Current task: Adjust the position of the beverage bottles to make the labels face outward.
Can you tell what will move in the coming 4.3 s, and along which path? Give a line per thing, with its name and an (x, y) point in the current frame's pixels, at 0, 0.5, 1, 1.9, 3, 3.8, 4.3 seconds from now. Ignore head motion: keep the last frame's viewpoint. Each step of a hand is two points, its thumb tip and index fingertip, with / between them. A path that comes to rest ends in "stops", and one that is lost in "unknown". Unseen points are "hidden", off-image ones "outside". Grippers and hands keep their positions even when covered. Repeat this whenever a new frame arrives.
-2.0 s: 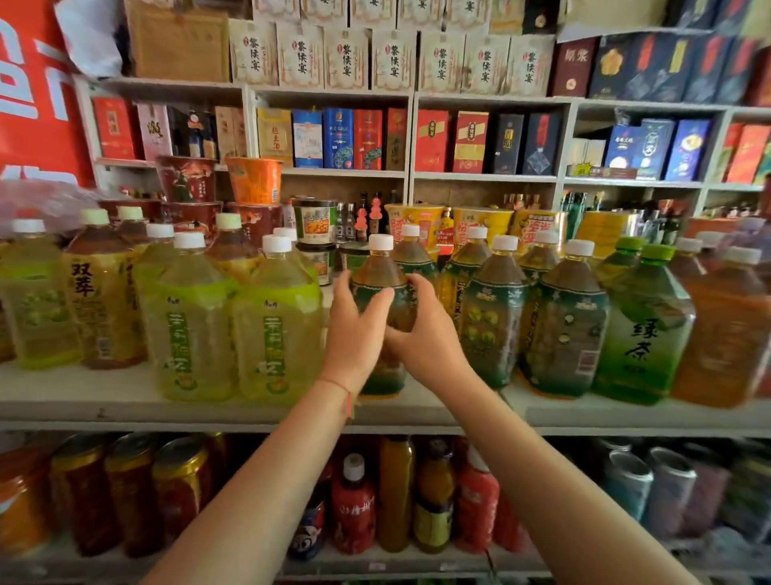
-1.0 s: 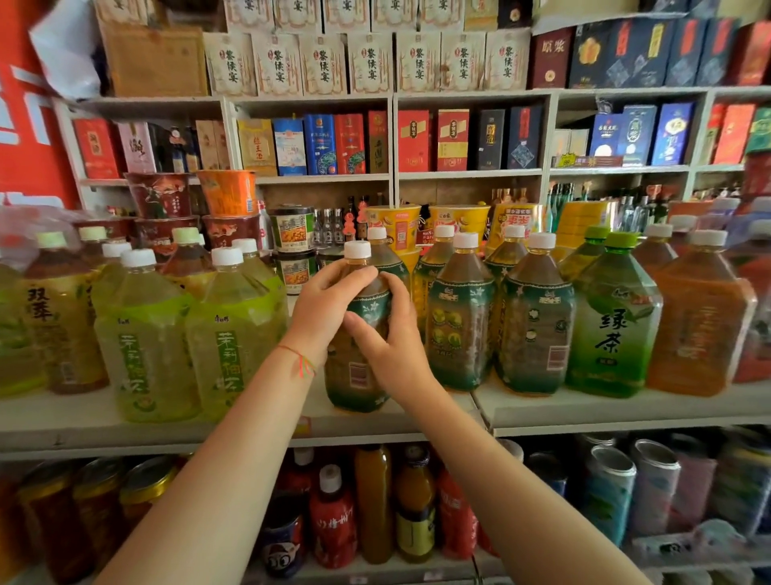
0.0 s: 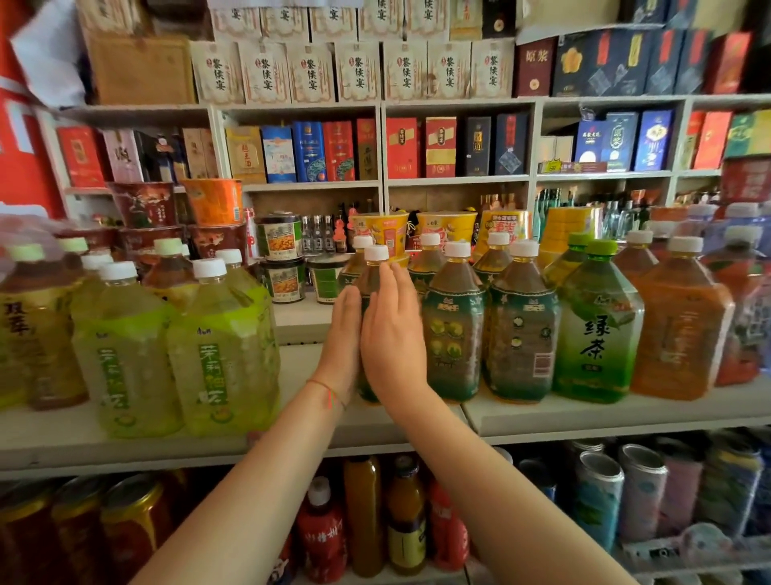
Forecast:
light green tea bottle: (222, 353) (219, 352) (281, 341) (294, 331) (284, 333) stops
light green tea bottle: (253, 302) (253, 302) (245, 305) (318, 293) stops
light green tea bottle: (128, 356) (116, 354) (135, 355) (135, 355) (118, 352) (37, 357) (65, 359)
yellow labeled tea bottle: (172, 283) (172, 283) (172, 283) (172, 283) (172, 283) (188, 319) (170, 301)
left hand: (361, 284)/(379, 281) (147, 297)/(141, 274) (222, 310)/(222, 280) (256, 293)/(296, 304) (144, 336)/(73, 286) (50, 343)/outside (106, 349)/(34, 298)
right hand: (379, 293)/(389, 265) (174, 357)/(238, 288) (233, 330)/(306, 284) (266, 326)/(336, 286) (151, 333)/(157, 305) (153, 318)/(213, 265) (123, 288)/(187, 236)

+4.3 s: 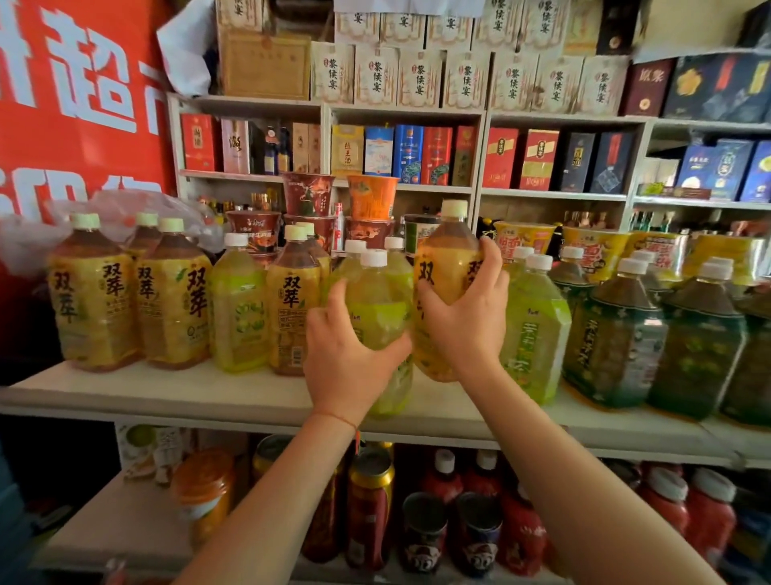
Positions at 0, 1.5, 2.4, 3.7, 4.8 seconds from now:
light green tea bottle: (375, 335) (427, 321) (449, 309) (438, 305) (438, 305)
light green tea bottle: (345, 283) (345, 283) (359, 311) (457, 331) (457, 331)
yellow labeled tea bottle: (448, 293) (290, 310) (280, 323) (292, 321) (248, 316)
left hand: (413, 331)/(347, 278) (324, 339)/(248, 287) (395, 295)/(377, 267) (262, 300)/(238, 275) (268, 281)/(263, 260)
right hand: (424, 277)/(487, 236) (302, 309)/(330, 271) (463, 337)/(456, 264) (344, 317)/(350, 285) (260, 313)/(319, 291)

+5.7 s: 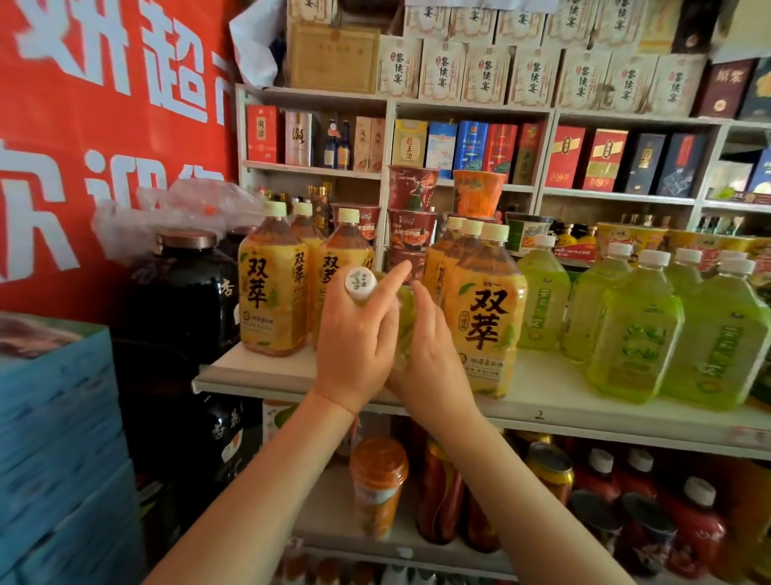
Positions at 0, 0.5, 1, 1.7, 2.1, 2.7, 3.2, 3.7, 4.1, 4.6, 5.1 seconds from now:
light green tea bottle: (388, 320) (416, 304) (598, 302) (556, 320) stops
yellow labeled tea bottle: (484, 314) (484, 314) (508, 311) (512, 308) (437, 307) (361, 301) (340, 295) (341, 296) (339, 298) (322, 297) (319, 297)
yellow labeled tea bottle: (457, 265) (457, 265) (457, 265) (457, 265) (457, 265) (438, 297) (400, 293) (408, 294) (404, 290) (426, 301) (448, 298)
left hand: (390, 293)/(398, 260) (379, 268)/(365, 222) (510, 292)/(476, 248) (533, 315)/(475, 248) (465, 312)/(409, 242) (392, 309)/(342, 232) (361, 298)/(316, 238) (378, 296)/(346, 250) (376, 296)/(311, 246) (364, 295)/(334, 254) (458, 323)/(424, 296)
right hand: (377, 346)/(417, 286) (396, 291)/(444, 263) (591, 261)/(638, 241) (547, 309)/(594, 272) (473, 319)/(500, 284) (416, 306)/(461, 296) (391, 316)/(419, 305) (460, 314)/(454, 309) (369, 306)/(434, 278) (420, 328)/(440, 297) (442, 328)/(463, 292)

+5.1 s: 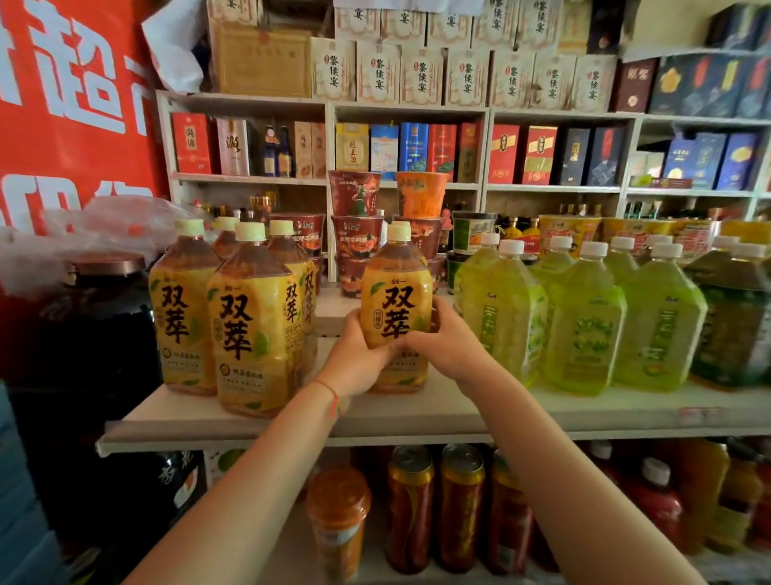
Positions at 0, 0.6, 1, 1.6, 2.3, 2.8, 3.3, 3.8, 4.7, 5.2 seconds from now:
yellow labeled tea bottle: (253, 323) (253, 323) (253, 323) (253, 323) (253, 323) (253, 323) (260, 324) (244, 321) (260, 321) (302, 317)
yellow labeled tea bottle: (396, 310) (403, 302) (402, 300) (401, 312) (405, 317) (411, 309) stops
yellow labeled tea bottle: (294, 296) (294, 296) (294, 296) (294, 296) (294, 296) (294, 296) (294, 296) (301, 294) (313, 296) (296, 288)
left hand: (410, 335)/(373, 308) (410, 329)/(391, 304) (394, 331)/(402, 303) (388, 344)/(392, 315) (393, 352)/(392, 316) (426, 320)/(371, 291) (292, 318)/(217, 267) (269, 324)/(202, 263) (295, 358)/(215, 277) (311, 366)/(264, 316)
right hand: (393, 342)/(413, 300) (404, 327)/(421, 312) (396, 330)/(409, 304) (407, 353)/(404, 319) (405, 358)/(404, 319) (413, 326)/(442, 283) (311, 305)/(305, 290) (280, 337)/(322, 294) (307, 324)/(338, 315) (334, 295)/(330, 302)

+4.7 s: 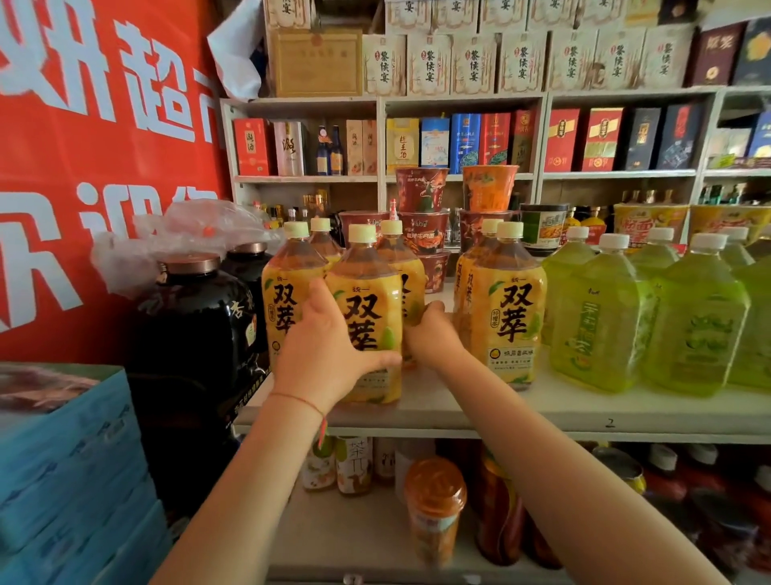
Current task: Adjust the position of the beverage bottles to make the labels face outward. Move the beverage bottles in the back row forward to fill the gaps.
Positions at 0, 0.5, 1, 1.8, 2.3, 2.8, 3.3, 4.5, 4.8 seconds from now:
yellow labeled tea bottle: (364, 317) (396, 314) stops
yellow labeled tea bottle: (294, 302) (294, 302) (294, 302) (302, 306) (280, 304) (233, 309) (223, 313) (286, 309) (302, 308)
yellow labeled tea bottle: (325, 257) (325, 257) (325, 257) (325, 257) (325, 257) (311, 289) (310, 292) (324, 273) (324, 273)
left hand: (404, 353)/(325, 276) (411, 360)/(361, 312) (416, 360)/(376, 303) (296, 322)/(285, 304) (300, 313)/(259, 273) (255, 300)/(207, 277) (246, 306)/(199, 279) (289, 362)/(283, 306) (298, 364)/(301, 313)
right hand: (399, 320)/(424, 311) (435, 292)/(422, 298) (400, 320)/(421, 303) (288, 331)/(336, 287) (278, 333)/(312, 308) (287, 289)/(364, 265) (292, 289)/(341, 272) (273, 346)/(321, 317) (295, 349)/(329, 328)

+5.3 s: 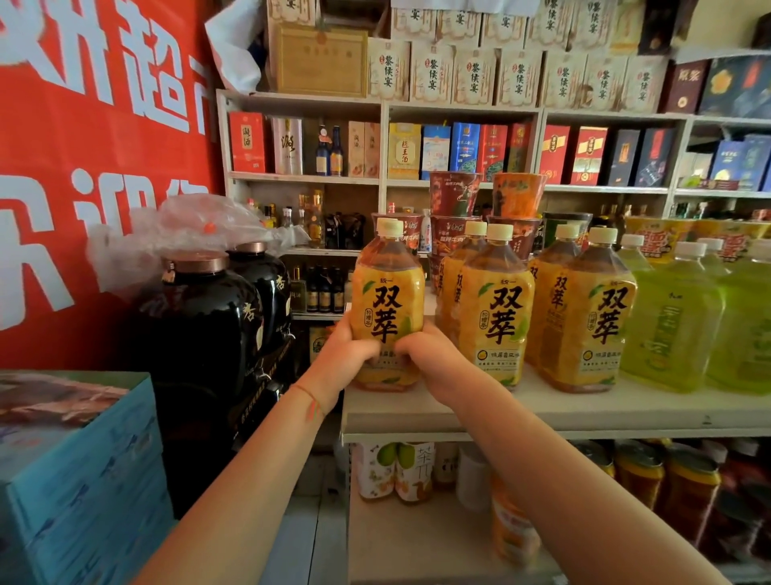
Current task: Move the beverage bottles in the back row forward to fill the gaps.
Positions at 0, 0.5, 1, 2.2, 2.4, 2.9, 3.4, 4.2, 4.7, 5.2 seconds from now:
light green tea bottle: (635, 265) (635, 265) (635, 265) (635, 265) (635, 265) (635, 265) (633, 291) (614, 293) (617, 295) (616, 299)
light green tea bottle: (675, 321) (675, 321) (675, 321) (677, 328) (686, 329) (652, 327) (657, 330) (706, 338) (713, 339) (729, 338)
left hand: (379, 357)/(384, 321) (375, 362)/(374, 310) (435, 292)/(442, 265) (741, 315)/(663, 257) (741, 305)/(678, 259) (682, 248)/(667, 235) (682, 252)/(674, 252) (734, 287)/(726, 283) (749, 290)/(720, 288) (766, 290)/(740, 285)
right hand: (390, 354)/(392, 329) (400, 362)/(387, 340) (482, 313)/(472, 296) (738, 342)/(720, 296) (738, 343)/(727, 299) (720, 340)/(698, 301) (647, 303)/(667, 279) (623, 296)/(641, 285) (622, 302)/(643, 285) (637, 302)/(627, 290)

